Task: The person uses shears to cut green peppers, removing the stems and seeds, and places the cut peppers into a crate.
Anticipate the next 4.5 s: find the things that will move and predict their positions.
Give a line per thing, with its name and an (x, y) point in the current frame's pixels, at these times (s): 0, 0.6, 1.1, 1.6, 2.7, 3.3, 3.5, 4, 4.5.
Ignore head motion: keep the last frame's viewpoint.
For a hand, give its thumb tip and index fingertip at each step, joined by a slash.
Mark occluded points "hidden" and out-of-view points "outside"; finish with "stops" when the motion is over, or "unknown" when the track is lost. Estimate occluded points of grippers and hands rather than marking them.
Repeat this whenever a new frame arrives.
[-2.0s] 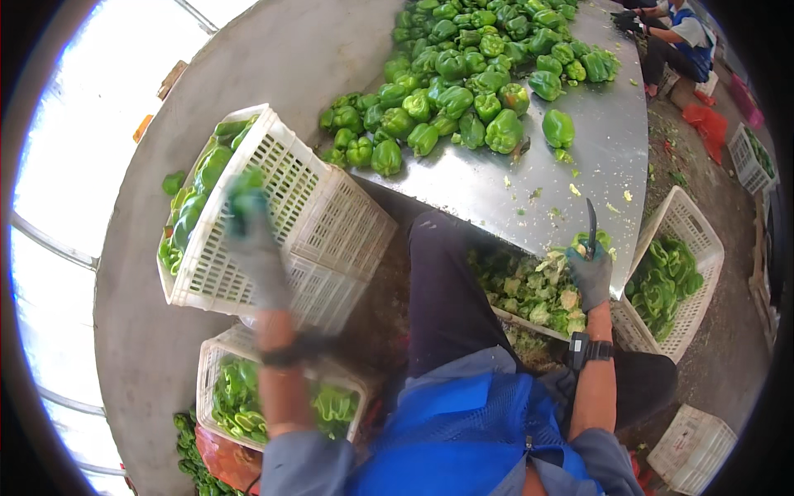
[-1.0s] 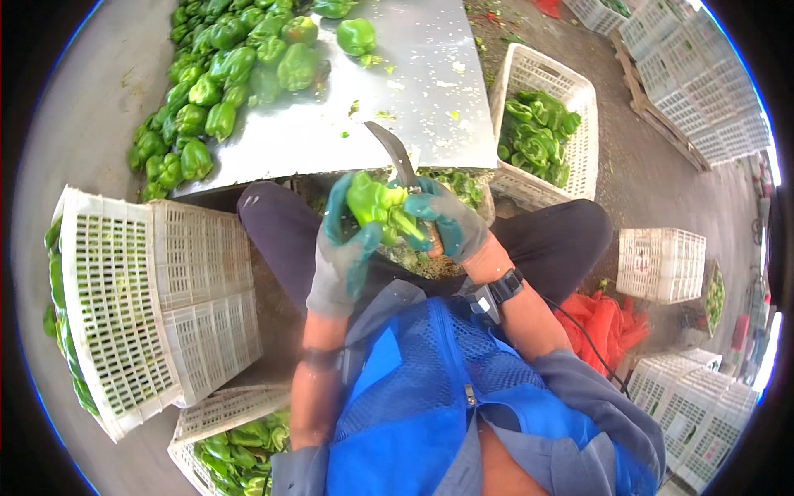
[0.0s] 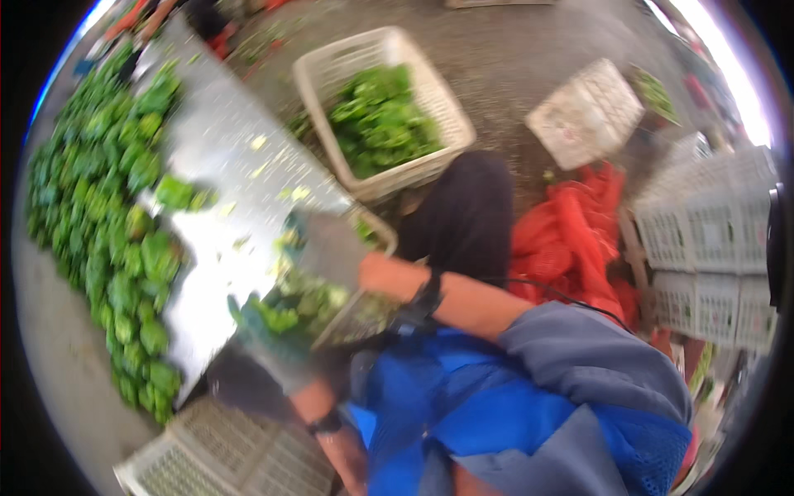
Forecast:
curved knife: hidden hidden (247, 216) (306, 96) hidden (581, 191) (577, 191) (567, 192) (584, 145)
empty white plastic crate: (586, 114) (586, 114) (586, 114) (586, 114) (581, 115) (571, 137) (561, 134) (556, 156) (552, 167)
green pepper half: (270, 315) (257, 327) (258, 242) (322, 129) hidden hidden hidden hidden hidden
left hand: (250, 309)/(237, 294) (234, 334)/(235, 302) (260, 323)/(237, 305) (265, 300)/(261, 281) (298, 285)/(282, 267) (304, 259)/(288, 246) (306, 264)/(294, 249) (282, 291)/(268, 276) (172, 208)/(142, 187)
right hand: (282, 249)/(297, 225) (271, 331)/(261, 298) (258, 255)/(271, 246) (319, 142)/(329, 137) (554, 95)/(555, 96) (573, 205)/(575, 204) (558, 205)/(561, 198) (566, 211)/(569, 211) (580, 177)/(579, 164)

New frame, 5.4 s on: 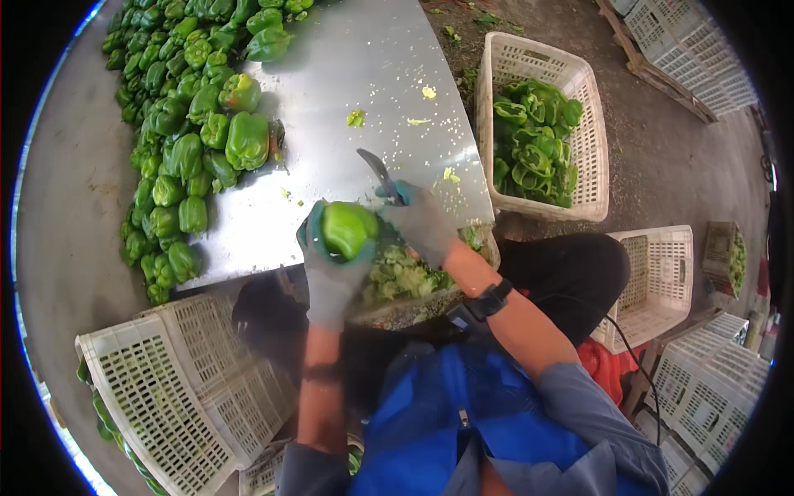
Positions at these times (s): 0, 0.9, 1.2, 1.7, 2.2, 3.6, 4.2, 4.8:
curved knife: (380, 174) (359, 235) (350, 224) (334, 207) (354, 166) hidden (475, 185) (410, 211)
green bell pepper: (349, 229) (350, 242) (352, 233) (319, 242) (305, 261) (267, 260) (561, 141) hidden
green pepper half: hidden hidden hidden hidden (328, 201) (335, 211) (450, 219) (414, 245)
left hand: (371, 244)/(319, 205) (347, 242)/(343, 228) (352, 234)/(323, 230) (312, 247)/(315, 231) (275, 259)/(304, 225) (234, 251)/(248, 227) (438, 191)/(426, 168) (414, 254)/(419, 216)
right hand: (385, 207)/(387, 193) (384, 273)/(387, 232) (387, 265)/(388, 250) (356, 244)/(358, 242) (364, 200)/(369, 196) (335, 248)/(354, 211) (461, 257)/(453, 231) (423, 265)/(435, 227)

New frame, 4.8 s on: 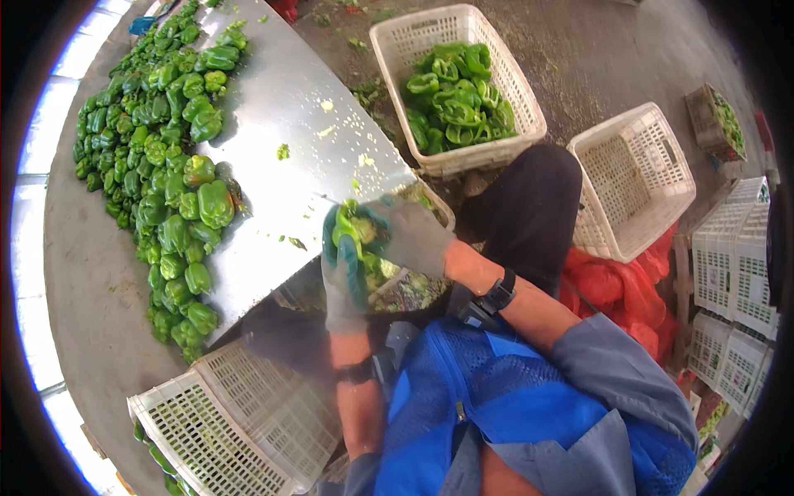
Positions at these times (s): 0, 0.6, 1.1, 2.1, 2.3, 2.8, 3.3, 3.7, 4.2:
curved knife: (341, 205) (350, 205) (392, 176) (329, 232) (338, 219) (322, 212) (287, 182) (304, 166) (409, 52)
green pepper half: (355, 231) (359, 246) (338, 267) (327, 256) (348, 267) (344, 264) (306, 249) (311, 220) (404, 107)
left hand: (343, 234)/(346, 205) (344, 246)/(345, 228) (301, 277)/(321, 244) (328, 275)/(313, 253) (311, 278)/(307, 246) (349, 272)/(317, 249) (328, 277)/(291, 266) (308, 278)/(277, 270) (219, 199)/(195, 204)
right hand: (372, 245)/(370, 209) (370, 247)/(369, 226) (378, 208)/(372, 219) (336, 275)/(341, 261) (350, 272)/(350, 266) (343, 249)/(336, 260) (310, 235)/(310, 234) (312, 206)/(316, 204) (409, 96)/(412, 91)

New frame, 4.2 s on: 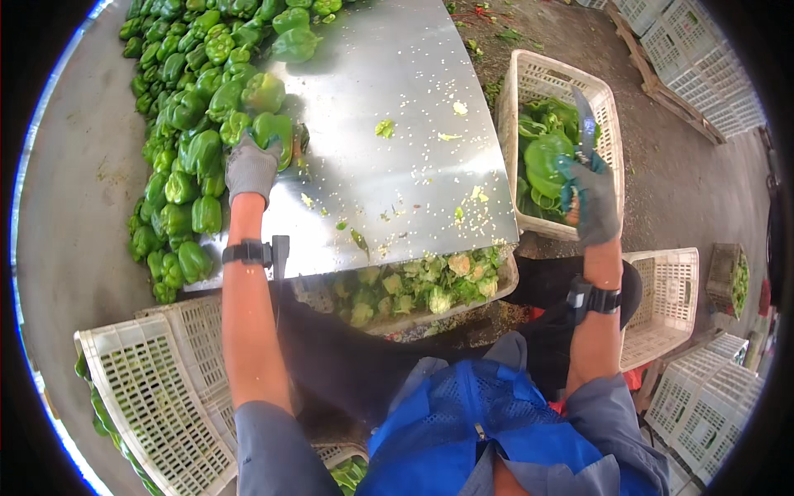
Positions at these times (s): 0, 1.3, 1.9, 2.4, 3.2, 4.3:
curved knife: (584, 122) (351, 215) (366, 203) (378, 193) (384, 314) (354, 174)
large green bell pepper: (273, 138) (341, 224) (342, 237) (325, 262) (352, 275) (288, 261)
left hand: (277, 136)/(243, 127) (360, 250)/(331, 228) (326, 239)/(327, 223) (289, 267)/(314, 238) (315, 275)/(347, 252) (262, 260)/(273, 240)
right hand: (563, 162)/(561, 154) (381, 250)/(380, 220) (380, 270)/(386, 251) (385, 224)/(389, 235) (388, 321)/(385, 302) (376, 223)/(383, 204)

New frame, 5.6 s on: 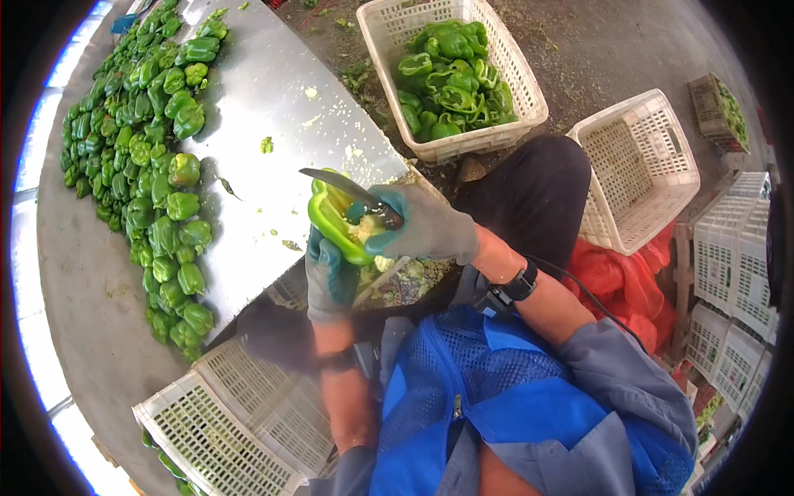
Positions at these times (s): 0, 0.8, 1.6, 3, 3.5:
curved knife: (351, 192) (322, 212) (372, 181) (345, 203) (340, 164)
green pepper half with orange patch: (344, 219) (342, 249) (320, 269) (326, 258) (329, 199)
left hand: (326, 245)/(336, 201) (351, 253)/(324, 229) (283, 286)/(308, 245) (379, 274)/(277, 258) (298, 272)/(272, 259)
right hand: (375, 248)/(364, 210) (362, 240)/(354, 224) (377, 221)/(374, 224) (350, 269)/(353, 250) (348, 215)/(354, 201)

